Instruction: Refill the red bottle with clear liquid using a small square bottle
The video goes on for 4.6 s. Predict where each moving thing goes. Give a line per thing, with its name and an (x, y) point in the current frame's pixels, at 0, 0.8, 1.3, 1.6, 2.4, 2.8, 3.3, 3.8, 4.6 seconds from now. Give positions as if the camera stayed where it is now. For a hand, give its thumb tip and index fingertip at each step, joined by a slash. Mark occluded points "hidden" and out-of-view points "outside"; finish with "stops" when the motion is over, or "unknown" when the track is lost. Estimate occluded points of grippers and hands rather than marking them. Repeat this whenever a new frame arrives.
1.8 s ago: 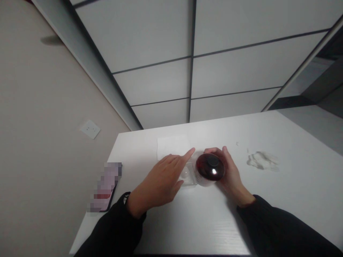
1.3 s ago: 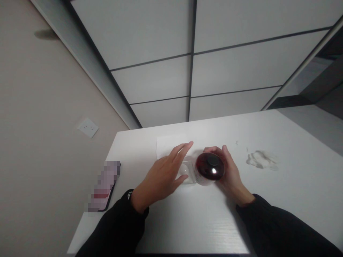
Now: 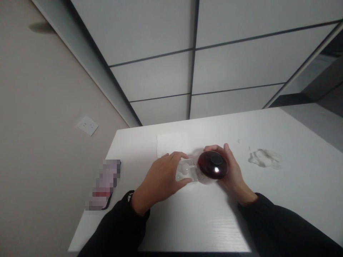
left hand: (187, 178)/(186, 161) (188, 175)/(184, 165) (190, 177)/(186, 161) (181, 193)/(183, 158) (178, 203)/(164, 155) (172, 195)/(165, 163) (169, 189)/(163, 174) (169, 190)/(164, 172) (163, 181)/(161, 168)
right hand: (224, 142)/(209, 152) (223, 142)/(207, 153) (224, 141)/(206, 151) (225, 140)/(197, 154) (264, 162)/(232, 159) (181, 214)/(170, 198) (177, 205)/(166, 188) stops

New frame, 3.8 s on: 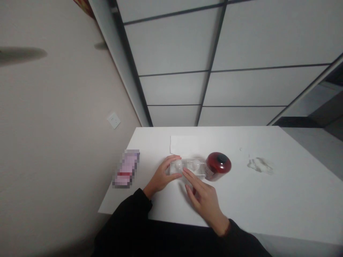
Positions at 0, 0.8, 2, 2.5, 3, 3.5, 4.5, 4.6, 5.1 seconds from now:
clear pump top with tube: (178, 165) (177, 163) (173, 132) (177, 138) stops
left hand: (182, 175)/(177, 162) (179, 166)/(177, 157) (176, 135)/(174, 128) (180, 139)/(179, 134) (198, 169)/(202, 158) (199, 172)/(200, 149) (203, 180)/(202, 144) (202, 180)/(202, 144) (196, 170)/(203, 145)
right hand: (188, 185)/(181, 171) (188, 185)/(181, 171) (188, 185)/(182, 171) (188, 183)/(182, 170) (205, 186)/(200, 174) stops

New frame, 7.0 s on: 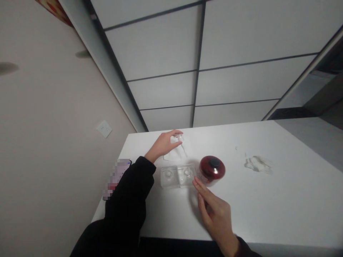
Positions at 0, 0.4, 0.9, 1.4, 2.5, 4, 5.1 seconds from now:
round dark red bottle: (211, 170) (211, 170) (211, 170) (212, 172) (217, 171) (195, 206) (192, 206)
clear square bottle: (169, 177) (169, 177) (169, 177) (169, 177) (169, 177) (165, 185) (163, 205)
clear pump top with tube: (179, 138) (181, 143) hidden hidden hidden (179, 154) (179, 154)
small black cap: (214, 163) (214, 163) (214, 163) (217, 159) (209, 145) (204, 165) (204, 165)
left hand: (181, 143)/(184, 135) (183, 145)/(185, 139) (210, 167)/(223, 160) (221, 167)/(220, 162) (208, 150)/(213, 146) (169, 197)/(162, 173) (168, 221)/(171, 182)
right hand: (201, 195)/(192, 182) (201, 194)/(192, 180) (209, 183)/(222, 158) (208, 176)/(215, 156) (211, 177)/(220, 157) (191, 220)/(199, 190) (185, 225)/(189, 187)

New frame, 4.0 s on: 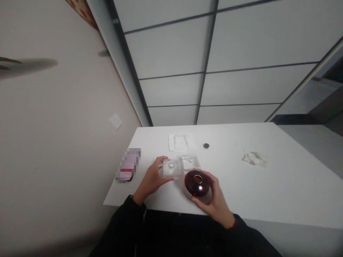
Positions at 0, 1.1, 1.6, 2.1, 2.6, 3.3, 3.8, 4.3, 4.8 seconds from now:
clear square bottle: (171, 168) (172, 176) (172, 175) stops
left hand: (174, 178)/(168, 159) (176, 187)/(179, 159) (175, 187)/(184, 158) (175, 186)/(186, 159) (175, 187)/(186, 159) (173, 187)/(186, 160) (173, 188)/(183, 163) (174, 188)/(183, 165) (175, 185)/(184, 165)
right hand: (192, 194)/(201, 171) (188, 199)/(192, 169) stops

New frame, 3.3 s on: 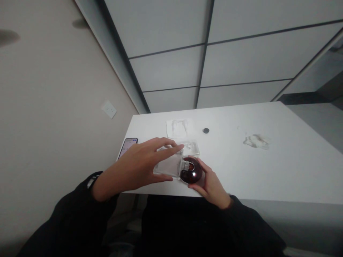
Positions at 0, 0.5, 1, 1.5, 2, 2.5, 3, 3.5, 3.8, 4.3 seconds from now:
clear square bottle: (169, 164) (169, 164) (170, 164) (171, 163) (172, 163) (172, 164) (174, 164) (175, 164) (175, 164) (178, 163)
left hand: (170, 175)/(182, 148) (169, 176)/(179, 151) (171, 177)/(179, 153) (171, 174)/(180, 153) (172, 173)/(181, 153) (172, 173)/(181, 154) (173, 174)/(184, 155) (173, 175)/(186, 157) (175, 175)/(186, 158) (179, 177)/(188, 161)

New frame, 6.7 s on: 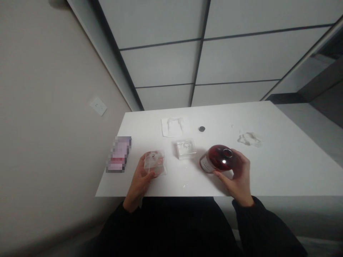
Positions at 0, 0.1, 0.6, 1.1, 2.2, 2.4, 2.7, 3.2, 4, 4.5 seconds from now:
round dark red bottle: (218, 159) (218, 159) (194, 169) (192, 170) (198, 172) (198, 172) (198, 172) (200, 173) (203, 177) (205, 179)
clear square bottle: (154, 163) (154, 162) (158, 165) (167, 161) (179, 160) (180, 160) (181, 160) (185, 160) (194, 164) (203, 168)
left hand: (155, 170)/(151, 154) (157, 171)/(151, 154) (159, 177)/(147, 154) (171, 175)/(169, 143) (176, 174)/(185, 142) (178, 174)/(187, 142) (178, 174)/(188, 142) (181, 174)/(193, 142) (185, 172)/(204, 144) (193, 164)/(213, 149)
right hand: (212, 170)/(230, 151) (212, 170)/(230, 151) (191, 182)/(202, 158) (186, 185)/(196, 157) stops

